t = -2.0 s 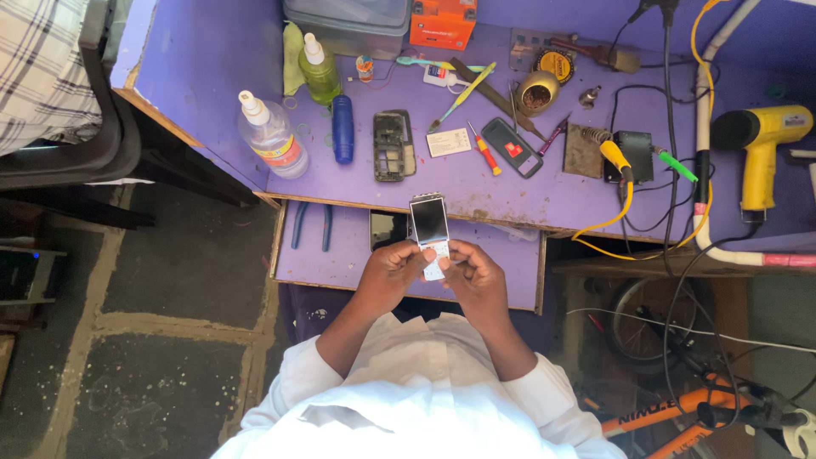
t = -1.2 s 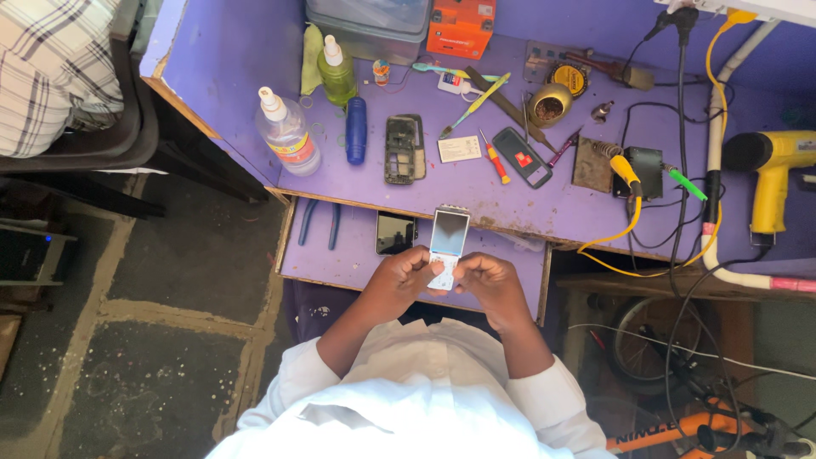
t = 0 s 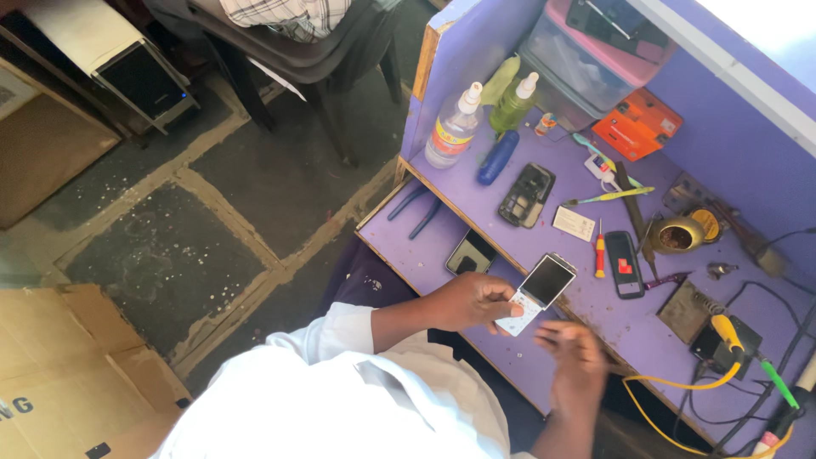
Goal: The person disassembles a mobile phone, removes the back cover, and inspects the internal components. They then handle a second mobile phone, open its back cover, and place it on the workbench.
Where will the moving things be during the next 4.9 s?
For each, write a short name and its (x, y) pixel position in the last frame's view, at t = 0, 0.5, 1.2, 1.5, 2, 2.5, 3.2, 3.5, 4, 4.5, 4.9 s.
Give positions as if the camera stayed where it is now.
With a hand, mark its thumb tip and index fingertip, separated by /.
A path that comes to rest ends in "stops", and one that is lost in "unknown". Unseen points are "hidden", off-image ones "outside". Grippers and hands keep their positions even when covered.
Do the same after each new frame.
phone circuit board with screen and white keypad: (535, 295) (547, 295) (548, 276) (565, 285) (602, 290) (626, 323) (630, 321) (607, 298) (587, 300) (622, 312) (601, 306)
black phone housing frame: (525, 195) (525, 195) (525, 195) (525, 195) (525, 195) (539, 176) (517, 233) (534, 253) (538, 267) stops
left hand: (519, 313)/(518, 316) (516, 332)/(536, 314) (524, 310)/(540, 297) (531, 319)/(550, 296) (529, 265)/(546, 248) (542, 199)/(549, 146) (543, 247)/(544, 222) (561, 280)/(559, 250) (542, 237)/(574, 237) (540, 230)/(573, 222) (534, 228)/(566, 222)
right hand: (567, 329)/(553, 327) (539, 317)/(532, 319) (534, 310)/(571, 303) (534, 303)/(571, 297) (560, 314)/(604, 301) (600, 347)/(631, 320) (579, 326)/(690, 346) (569, 315)/(667, 328) (554, 319)/(639, 322) (591, 334)/(615, 314) (564, 322)/(600, 312)

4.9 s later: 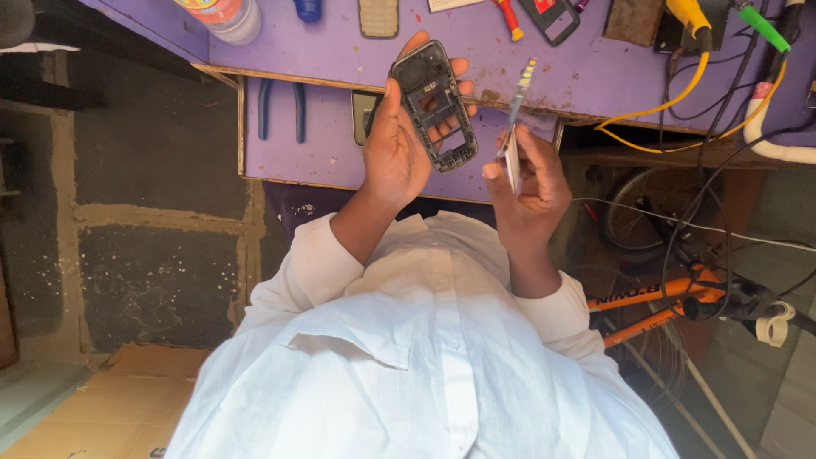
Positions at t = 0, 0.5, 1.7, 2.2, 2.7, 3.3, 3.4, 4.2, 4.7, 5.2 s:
phone circuit board with screen and white keypad: (516, 121) (536, 109) (540, 117) (536, 119) (461, 154) (437, 154) (438, 153) (420, 155) (408, 146) (421, 159)
black phone housing frame: (433, 106) (423, 112) (392, 134) (444, 181) (423, 143) (423, 153) (424, 153) (412, 154) (401, 144) (414, 153)
left hand: (384, 83)/(422, 42) (376, 78)/(420, 43) (388, 110)/(394, 95) (448, 181)/(443, 153) (390, 133)/(423, 119) (412, 142)/(423, 123) (417, 147)/(423, 124) (407, 135)/(407, 118) (387, 126)/(393, 112) (401, 137)/(410, 123)
right hand: (486, 167)/(519, 129) (502, 164)/(531, 128) (513, 160)/(538, 131) (509, 161)/(536, 131) (452, 186)/(472, 160) (433, 185)/(447, 155) (432, 187)/(446, 157) (423, 209)/(444, 178) (451, 195)/(464, 160) (475, 177)/(479, 152)

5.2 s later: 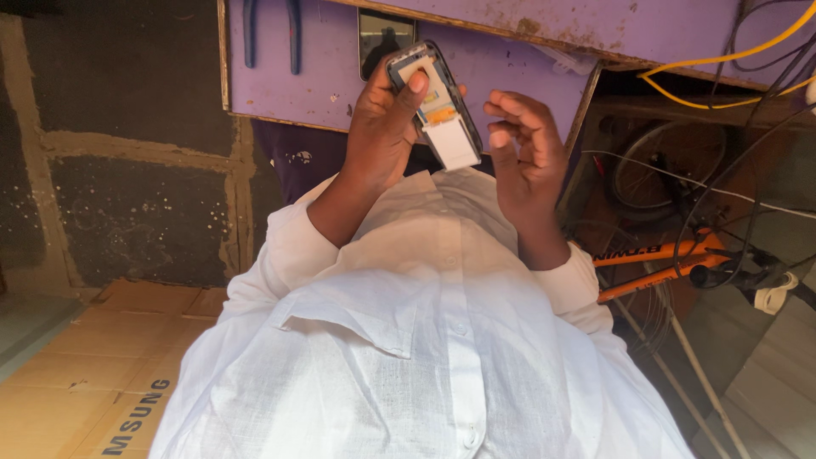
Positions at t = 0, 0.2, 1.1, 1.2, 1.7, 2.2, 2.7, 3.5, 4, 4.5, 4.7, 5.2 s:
phone circuit board with screen and white keypad: (437, 110) (375, 97) (323, 128) (345, 127) (391, 116) (404, 116) (378, 117) (286, 127) (338, 126) (371, 131) (379, 128) (385, 127)
black phone housing frame: (436, 105) (373, 92) (319, 124) (341, 124) (391, 113) (404, 113) (376, 115) (285, 122) (336, 120) (369, 126) (376, 123) (384, 121)
left hand: (416, 81)/(427, 62) (348, 66)/(356, 50) (308, 105)/(304, 90) (339, 102)/(333, 83) (376, 87)/(385, 66) (390, 95)/(395, 56) (348, 86)/(362, 62) (234, 95)/(254, 77) (285, 89)/(310, 59) (342, 107)/(341, 61) (351, 106)/(351, 64) (368, 112)/(360, 69)
right hand: (499, 135)/(507, 105) (478, 104)/(481, 92) (362, 105)/(357, 83) (366, 111)/(360, 80) (402, 92)/(400, 79) (409, 76)/(407, 64) (384, 85)/(383, 73) (370, 116)/(361, 109) (434, 103)/(426, 88) (419, 121)/(416, 104) (414, 124)/(424, 104) (416, 115)/(437, 107)

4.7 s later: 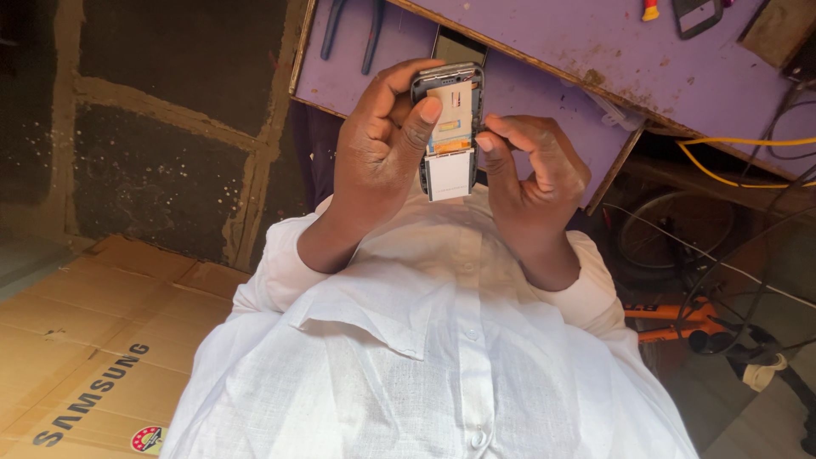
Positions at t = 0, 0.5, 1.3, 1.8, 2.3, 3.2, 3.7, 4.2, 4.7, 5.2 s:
phone circuit board with screen and white keypad: (450, 135) (456, 135) (457, 134) (459, 132) (458, 132) (467, 120) (464, 133) (460, 129) (452, 130) (465, 134)
black phone housing frame: (449, 130) (456, 130) (456, 129) (458, 127) (457, 127) (464, 115) (459, 128) (458, 124) (452, 126) (466, 130)
left hand: (435, 110)/(437, 72) (450, 118)/(446, 78) (444, 110)/(445, 69) (448, 113)/(445, 67) (450, 111)/(444, 65) (452, 107)/(443, 66) (476, 126)/(450, 75) (478, 118)/(456, 66) (473, 113)/(448, 63) (479, 114)/(461, 63)
right hand: (482, 137)/(495, 121) (485, 130)/(507, 126) (484, 134)/(496, 125) (490, 124)/(497, 121) (480, 125)/(492, 115) (492, 103)/(489, 94) (487, 119)/(485, 114) (487, 123)/(479, 116) (480, 141)/(477, 125) (498, 138)/(492, 125)

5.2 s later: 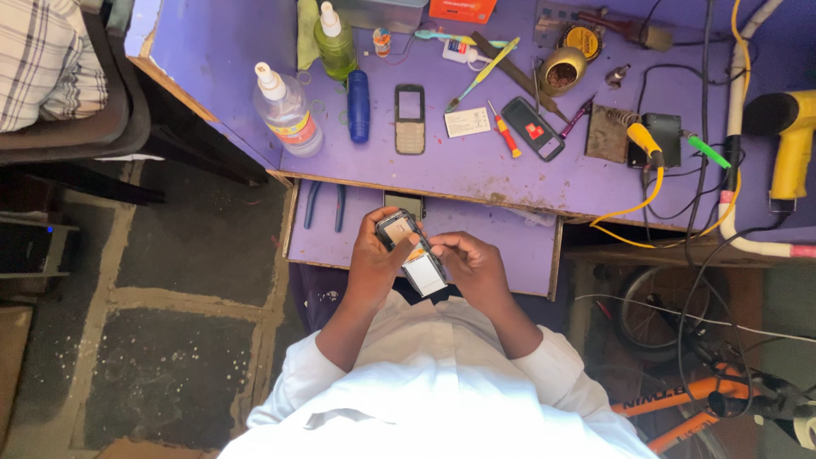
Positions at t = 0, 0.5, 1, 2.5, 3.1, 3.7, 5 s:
phone circuit board with screen and white keypad: (413, 252) (407, 242) (412, 244) (426, 251) (417, 234) (432, 228) (436, 232)
black phone housing frame: (413, 250) (405, 239) (410, 242) (424, 251) (417, 231) (432, 224) (436, 228)
left hand: (416, 237)/(398, 210) (408, 227)/(390, 204) (416, 230)/(400, 208) (393, 219)/(418, 211) (434, 254)/(409, 198) (431, 253)/(416, 203) (445, 258)/(428, 206)
right hand: (438, 251)/(432, 243) (437, 252)/(435, 244) (442, 256)/(446, 250) (431, 243)/(440, 213) (455, 268)/(450, 247) (473, 269)/(468, 243) (459, 271)/(461, 245)

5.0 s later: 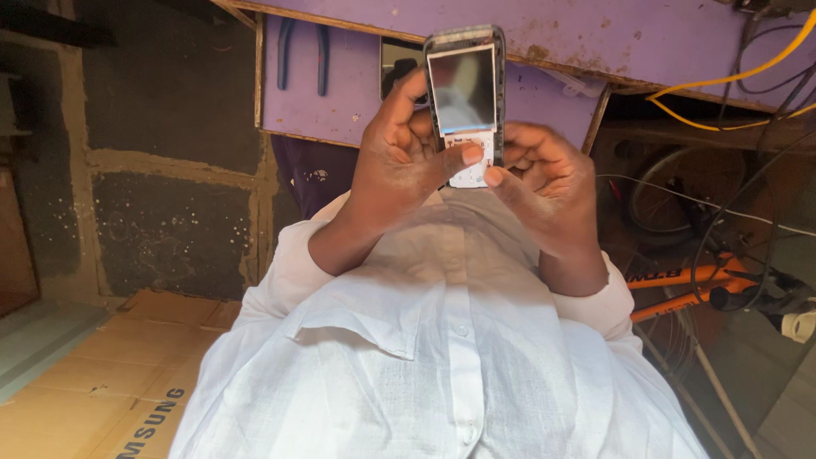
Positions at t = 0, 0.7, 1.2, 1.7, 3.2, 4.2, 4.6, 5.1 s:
phone circuit board with screen and white keypad: (465, 112) (470, 128) (469, 137) (482, 152) (476, 127) (476, 115) (464, 116) (476, 127)
black phone housing frame: (465, 107) (471, 124) (471, 134) (484, 148) (477, 123) (478, 111) (472, 115) (484, 126)
left hand: (476, 154)/(456, 69) (474, 157)/(476, 118) (473, 168)/(479, 123) (480, 182)/(492, 135) (474, 161)/(475, 131) (478, 144)/(473, 126) (439, 149)/(471, 114) (451, 151)/(492, 119)
right hand: (492, 171)/(498, 133) (487, 162)/(491, 145) (488, 166)/(488, 151) (490, 176)/(491, 162) (501, 155)/(494, 132) (495, 143)/(487, 121) (532, 165)/(486, 135) (540, 175)/(495, 140)

